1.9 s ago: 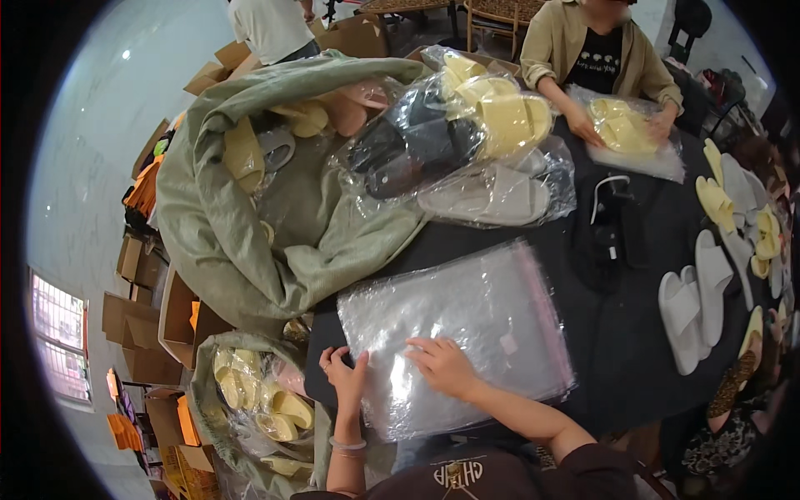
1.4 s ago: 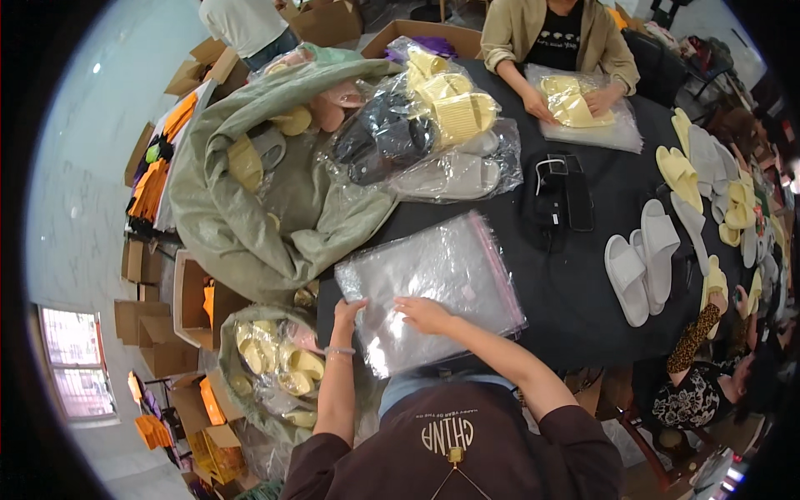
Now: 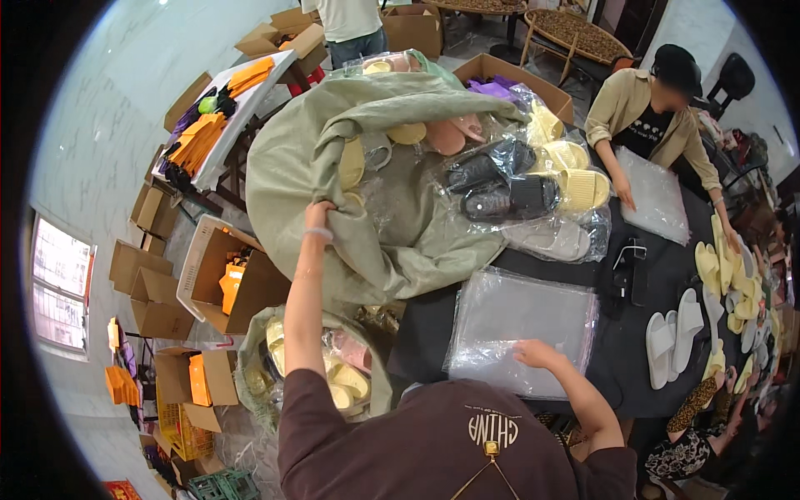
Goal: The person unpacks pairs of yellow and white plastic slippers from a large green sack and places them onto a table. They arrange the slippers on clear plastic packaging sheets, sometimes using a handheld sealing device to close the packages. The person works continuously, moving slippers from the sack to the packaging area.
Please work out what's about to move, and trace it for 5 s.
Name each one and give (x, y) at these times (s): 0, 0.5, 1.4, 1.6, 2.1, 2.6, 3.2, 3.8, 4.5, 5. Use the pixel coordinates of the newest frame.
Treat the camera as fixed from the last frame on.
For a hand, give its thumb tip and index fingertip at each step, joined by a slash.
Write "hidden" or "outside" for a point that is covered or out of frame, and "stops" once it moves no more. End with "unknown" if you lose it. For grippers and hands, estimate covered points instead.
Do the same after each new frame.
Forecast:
large green woven sack: (356, 194) (359, 209) (367, 193) (368, 186) (366, 205) (364, 212) (366, 204) (365, 215) (363, 209) (386, 197)
pair of yellow slippers: hidden (385, 214) (402, 207) (473, 207) (549, 239) (551, 268) stops
clear plastic slipper bag: hidden hidden (406, 205) (477, 205) (556, 239) (558, 267) stops
bagged pair of yellow slippers: hidden hidden hidden (366, 228) (366, 228) (366, 228) (449, 228) (539, 183) stops
bagged pair of yellow slippers: hidden hidden hidden hidden hidden hidden (344, 241) (344, 241) (368, 280) (506, 162)
left hand: (327, 203)/(332, 201) (283, 258)/(301, 244) (260, 271)/(275, 244) (268, 265)/(281, 241) (281, 278)/(286, 256) (296, 305)/(306, 275) (287, 284)/(295, 261) (291, 287)/(301, 267) (293, 300)/(305, 266) (309, 292)/(299, 266)
right hand: (515, 354)/(513, 347) (383, 224)/(400, 180) (399, 234)/(404, 215) (468, 237)/(479, 220) (542, 248)/(553, 239) (414, 270)/(405, 261) (514, 229)/(510, 227) (494, 236)/(516, 218) (392, 265)/(388, 261) (546, 227)/(545, 226)

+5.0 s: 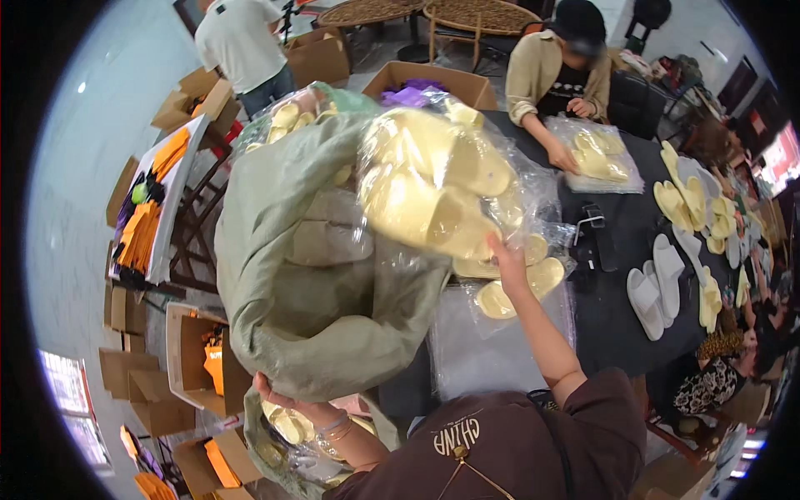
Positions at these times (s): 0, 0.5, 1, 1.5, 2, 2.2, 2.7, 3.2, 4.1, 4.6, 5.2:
large green woven sack: (319, 256) (329, 247) (328, 246) (331, 237) (309, 272) (303, 295) (268, 263) (278, 233) (288, 248) (281, 253) (291, 259)
pair of yellow slippers: (512, 272) (512, 272) (512, 272) (477, 256) (465, 271) stops
clear plastic slipper bag: (520, 272) (520, 272) (520, 272) (483, 254) (474, 272) stops
bagged pair of yellow slippers: (431, 179) (530, 177) stops
bagged pair of yellow slippers: hidden hidden hidden hidden hidden hidden (316, 200) (339, 175) (473, 105) (483, 172) (487, 182)
left hand: (275, 379)/(258, 356) (253, 373)/(255, 347) (254, 368)/(250, 348) (262, 361)/(263, 337) (266, 382)/(264, 364) (261, 397)/(258, 377) (187, 328)/(191, 313) (288, 219)/(265, 204) (195, 208)/(190, 214) (263, 218)/(247, 195) (331, 314)/(321, 296)
right hand: (491, 235)/(491, 230) (523, 180)/(510, 196) (518, 244)/(560, 239) (479, 217)/(503, 207) (413, 266)/(419, 235) (371, 245)/(366, 228) (328, 97)/(319, 105) (358, 200)/(342, 178) (524, 145)/(523, 120) (505, 217)/(489, 199) (472, 290)/(463, 284)

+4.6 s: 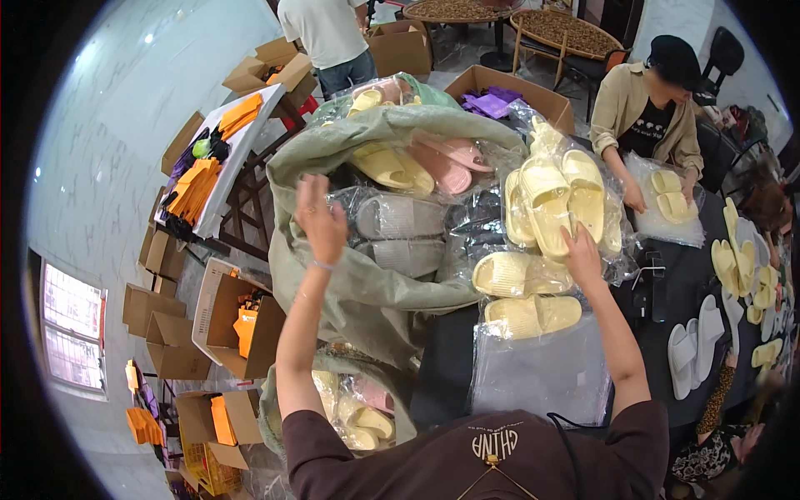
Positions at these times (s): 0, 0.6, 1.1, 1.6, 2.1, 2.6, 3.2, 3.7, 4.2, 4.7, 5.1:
pair of yellow slippers: (526, 295) (526, 295) (526, 295) (526, 295) (526, 295) (526, 295) (526, 295) (526, 295) (526, 295) (524, 294) (553, 350)
clear plastic slipper bag: (535, 296) (535, 296) (535, 296) (535, 296) (535, 296) (535, 296) (535, 296) (535, 296) (535, 296) (531, 297) (559, 356)
bagged pair of yellow slippers: (562, 200) (558, 217) stops
bagged pair of light grey slippers: (400, 235) (400, 235) (401, 239) (407, 235) (408, 237) (396, 236) (506, 173) (570, 196) stops
left hand: (337, 204)/(324, 179) (385, 312)/(378, 292) (368, 251)/(330, 252) (387, 232)/(375, 232) (385, 228)/(369, 236) (359, 224)/(345, 234) (408, 191)/(420, 190) (500, 181)/(499, 192) (481, 332)/(472, 326) (479, 323)/(475, 319) (488, 352)/(492, 344)
right hand: (575, 249)/(564, 228) (532, 317)/(525, 309) (551, 345)/(547, 337) (547, 342)/(543, 335) (550, 356)/(545, 348) (563, 372)/(559, 366) (556, 368)/(551, 361) (564, 379)/(562, 371) (551, 352)/(551, 342) (516, 319)/(529, 308) (547, 381)/(557, 375)

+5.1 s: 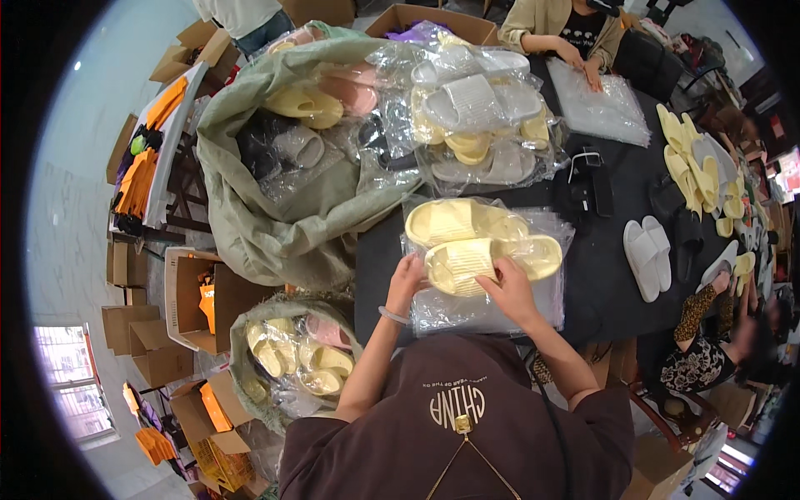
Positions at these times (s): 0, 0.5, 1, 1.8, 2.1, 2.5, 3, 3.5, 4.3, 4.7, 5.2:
pair of yellow slippers: (481, 245) (480, 262) stops
clear plastic slipper bag: (489, 250) (487, 268) (490, 268) (490, 268) (495, 266) (492, 260) (492, 260) (492, 260) (492, 260) (490, 261) (494, 265)
left hand: (414, 257)/(420, 251) (445, 294)/(429, 269) (445, 303)/(428, 279) (442, 302)/(423, 281) (439, 299)/(426, 277) (437, 292)/(427, 272) stops
right hand: (479, 278)/(490, 271) (536, 281)/(551, 264) (549, 276)/(543, 291) (545, 296)/(545, 297) (553, 311)/(556, 307) (583, 339)/(589, 332) (571, 339)/(575, 335) (566, 292)/(566, 284) (536, 273)/(537, 255) (566, 275)/(564, 275) (589, 276)/(583, 278)

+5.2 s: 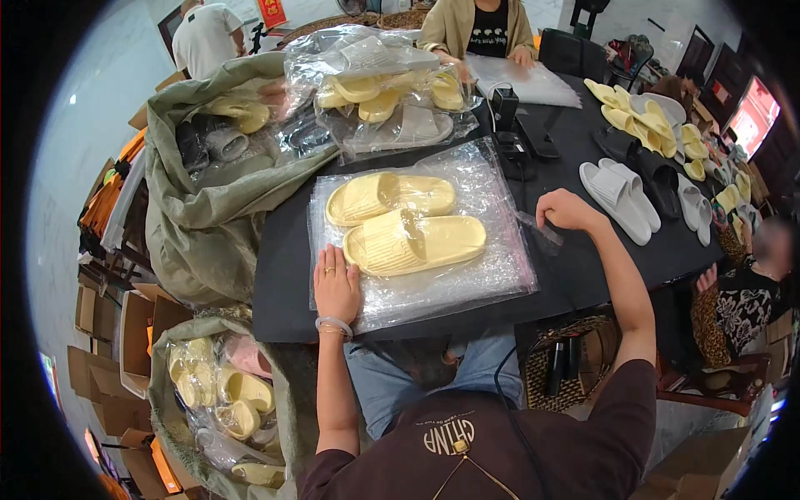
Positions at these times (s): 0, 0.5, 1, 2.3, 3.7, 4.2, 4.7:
pair of yellow slippers: (404, 221) (404, 221) (404, 221) (405, 223) (471, 167) (378, 249) (460, 211)
clear plastic slipper bag: (421, 230) (421, 229) (421, 231) (417, 235) (395, 247) (417, 235) (417, 235)
right hand: (550, 217)/(543, 223) (527, 217)/(533, 214) (532, 217)/(536, 214) (402, 224)/(388, 208) (490, 158)/(493, 140) (369, 237)/(367, 222) (460, 197)/(464, 186)

